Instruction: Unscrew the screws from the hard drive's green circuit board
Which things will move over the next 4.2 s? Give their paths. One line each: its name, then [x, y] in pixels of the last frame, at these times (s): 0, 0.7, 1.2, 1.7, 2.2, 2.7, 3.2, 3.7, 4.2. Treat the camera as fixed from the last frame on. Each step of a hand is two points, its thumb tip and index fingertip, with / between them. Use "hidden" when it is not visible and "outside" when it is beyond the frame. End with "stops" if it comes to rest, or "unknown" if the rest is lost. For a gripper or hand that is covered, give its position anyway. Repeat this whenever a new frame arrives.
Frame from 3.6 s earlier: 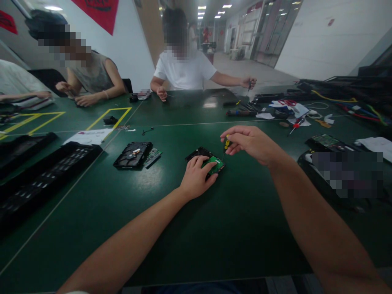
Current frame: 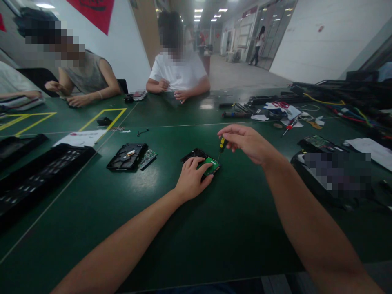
right hand: [222, 136]/[220, 136] [218, 136]/[219, 138] [215, 140]/[222, 140] [219, 134]/[215, 138] [218, 136]/[214, 140] [214, 139]/[219, 142] [214, 142]/[219, 143] [217, 138]/[219, 140] [217, 138]/[222, 138]

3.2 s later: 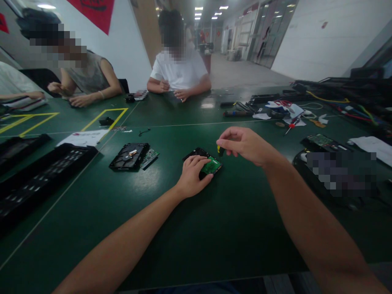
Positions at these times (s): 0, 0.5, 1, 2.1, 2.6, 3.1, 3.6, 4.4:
right hand: [216, 141]/[221, 142] [219, 137]/[221, 139] [218, 137]/[223, 137] [218, 137]/[221, 139] [220, 135]/[221, 135] [220, 136]/[223, 135] [221, 137]/[220, 137] [225, 131]/[221, 133]

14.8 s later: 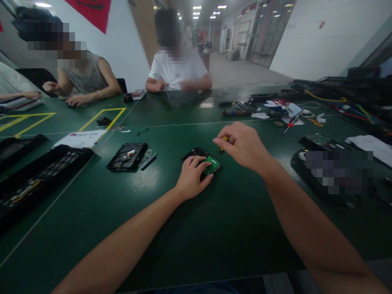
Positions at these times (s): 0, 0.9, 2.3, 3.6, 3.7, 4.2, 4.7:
right hand: [217, 139]/[219, 141] [217, 129]/[214, 139] [215, 135]/[215, 144] [220, 138]/[221, 136] [221, 138]/[219, 137] [217, 138]/[220, 138] [221, 135]/[223, 134]

